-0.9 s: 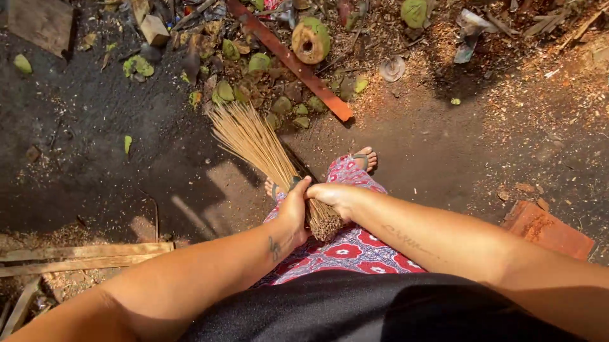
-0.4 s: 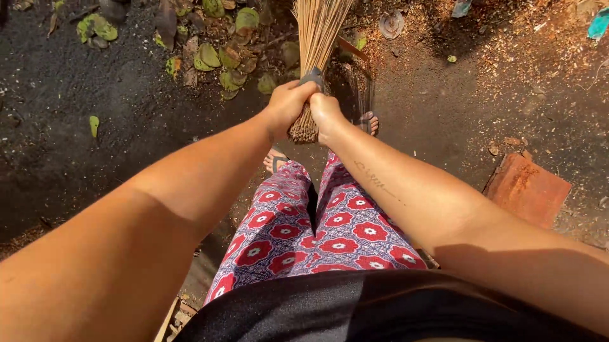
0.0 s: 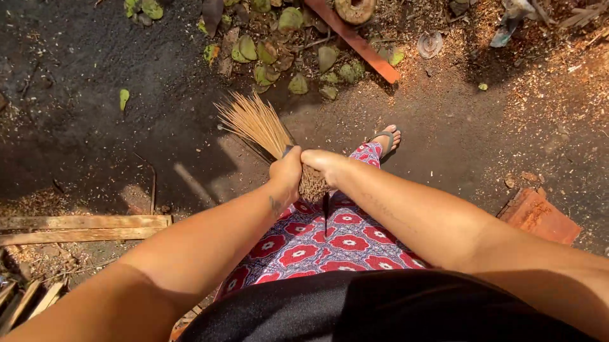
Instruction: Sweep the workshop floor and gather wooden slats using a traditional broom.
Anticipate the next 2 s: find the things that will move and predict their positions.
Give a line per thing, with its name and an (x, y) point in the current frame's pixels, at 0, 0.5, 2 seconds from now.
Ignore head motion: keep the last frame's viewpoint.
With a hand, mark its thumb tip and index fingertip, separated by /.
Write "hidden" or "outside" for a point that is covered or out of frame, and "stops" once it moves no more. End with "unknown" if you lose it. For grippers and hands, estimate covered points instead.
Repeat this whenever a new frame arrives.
traditional stick broom: (277, 144) (356, 36) (278, 119)
left hand: (298, 148)/(297, 158) (361, 69)/(349, 54) (309, 138)/(308, 147)
right hand: (295, 159)/(286, 171) (350, 71)/(336, 69) (305, 148)/(298, 158)

